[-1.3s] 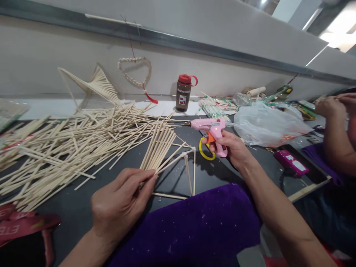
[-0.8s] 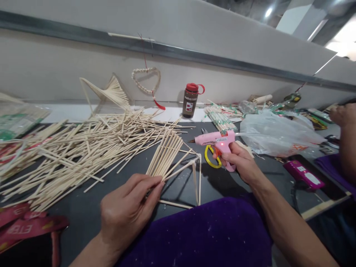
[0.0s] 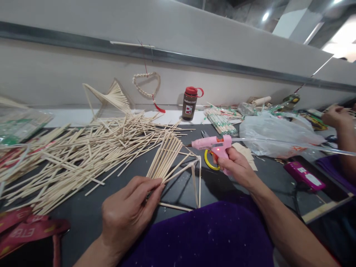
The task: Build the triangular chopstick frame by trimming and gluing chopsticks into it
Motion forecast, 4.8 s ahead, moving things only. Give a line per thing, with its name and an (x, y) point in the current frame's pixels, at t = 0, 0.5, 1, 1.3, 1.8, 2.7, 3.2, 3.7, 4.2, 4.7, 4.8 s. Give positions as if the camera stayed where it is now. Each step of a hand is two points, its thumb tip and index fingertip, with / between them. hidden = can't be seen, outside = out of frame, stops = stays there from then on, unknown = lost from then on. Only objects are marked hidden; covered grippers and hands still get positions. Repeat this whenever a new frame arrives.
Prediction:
pink hot glue gun: (217, 146) (216, 146) (215, 147) (215, 147) (216, 147) (216, 148) (219, 145) (255, 155) (252, 154) (250, 158) (250, 158)
right hand: (218, 158)/(215, 159) (217, 159)/(216, 161) (217, 160)/(216, 163) (216, 160)/(215, 162) (217, 161)/(216, 163) (218, 160)/(217, 162) (221, 158)/(218, 159) (256, 160)/(255, 161) (252, 158)/(253, 161) (211, 155)/(207, 158) (202, 153)/(198, 156)

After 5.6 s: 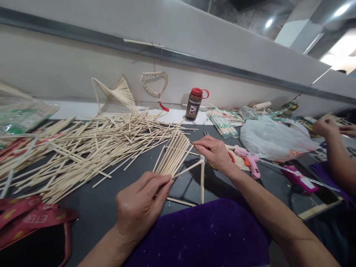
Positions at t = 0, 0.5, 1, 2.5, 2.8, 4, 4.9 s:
right hand: (196, 147)/(190, 147) (196, 147)/(189, 146) (195, 147)/(189, 147) (198, 146)/(191, 144) (195, 148)/(189, 147) (208, 152)/(211, 164) (193, 146)/(189, 145)

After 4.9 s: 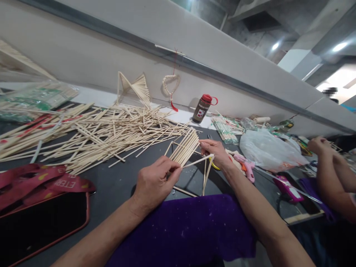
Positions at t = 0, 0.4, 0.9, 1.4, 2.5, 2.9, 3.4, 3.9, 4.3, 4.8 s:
triangular chopstick frame, partly filled: (190, 155) (190, 155) (189, 155) (189, 155) (189, 155) (188, 156) (186, 156) (180, 157) (178, 159) (188, 157)
left hand: (179, 169)/(180, 170) (179, 170)/(181, 171) (179, 170)/(180, 171) (179, 170)/(180, 171) (180, 169)/(181, 170) (177, 168)/(179, 170) (178, 158)/(177, 153) (179, 168)/(177, 163) (185, 164)/(181, 158) (200, 161)/(193, 156)
right hand: (200, 144)/(196, 143) (200, 143)/(196, 143) (199, 143)/(196, 143) (199, 143)/(196, 144) (203, 145)/(197, 143) (205, 145)/(204, 144) (212, 145)/(211, 147) (207, 154)/(206, 153) (208, 154)/(206, 154) (215, 149)/(213, 151)

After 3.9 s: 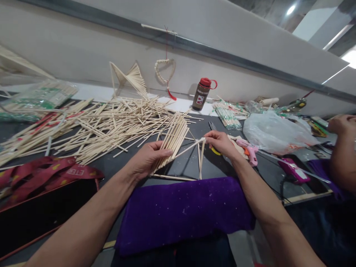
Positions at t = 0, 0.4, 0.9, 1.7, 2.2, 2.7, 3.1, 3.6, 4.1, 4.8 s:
pink hot glue gun: (250, 151) (250, 151) (250, 151) (250, 151) (250, 151) (250, 151) (249, 147) (257, 145) (287, 135) (237, 172)
triangular chopstick frame, partly filled: (178, 145) (176, 146) (185, 144) (188, 145) (187, 146) (188, 144) (189, 142) (188, 143) (188, 143) (186, 145)
left hand: (175, 154)/(174, 150) (181, 150)/(178, 145) (196, 147)/(190, 143) (196, 148)/(194, 144) stops
right hand: (206, 140)/(205, 139) (207, 140)/(206, 140) (213, 135)/(212, 136) (212, 145)/(210, 144) (212, 145)/(208, 143) (252, 135)/(248, 136) (250, 155)/(252, 157) (258, 152)/(257, 154) (279, 148)/(273, 142) (230, 188)/(224, 183)

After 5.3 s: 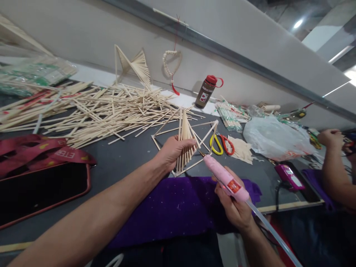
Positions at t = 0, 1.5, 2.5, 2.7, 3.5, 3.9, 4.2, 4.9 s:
pink hot glue gun: (226, 180) (221, 176) (221, 180) (220, 178) (253, 158) (248, 141) (244, 143) (243, 145)
right hand: (220, 191)/(223, 172) (216, 186)/(222, 166) (216, 188)/(222, 169) (216, 187)/(221, 169) (245, 166)/(240, 164) (244, 141)/(244, 143) (243, 142)/(242, 144) (225, 150)/(221, 152)

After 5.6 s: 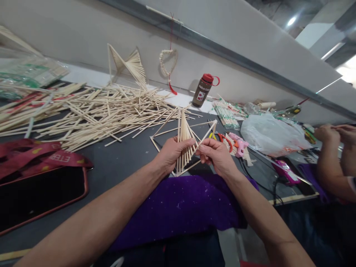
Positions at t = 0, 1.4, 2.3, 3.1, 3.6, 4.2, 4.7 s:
left hand: (198, 142)/(194, 143) (198, 143)/(194, 145) (197, 143)/(194, 144) (189, 137)/(184, 137) (188, 133)/(186, 132) (188, 131)/(185, 130) (190, 136)/(185, 137)
right hand: (199, 147)/(199, 149) (198, 147)/(198, 150) (198, 149)/(198, 150) (209, 144)/(210, 136) (215, 145)/(211, 147) (222, 139)/(217, 145) (324, 116)/(303, 113)

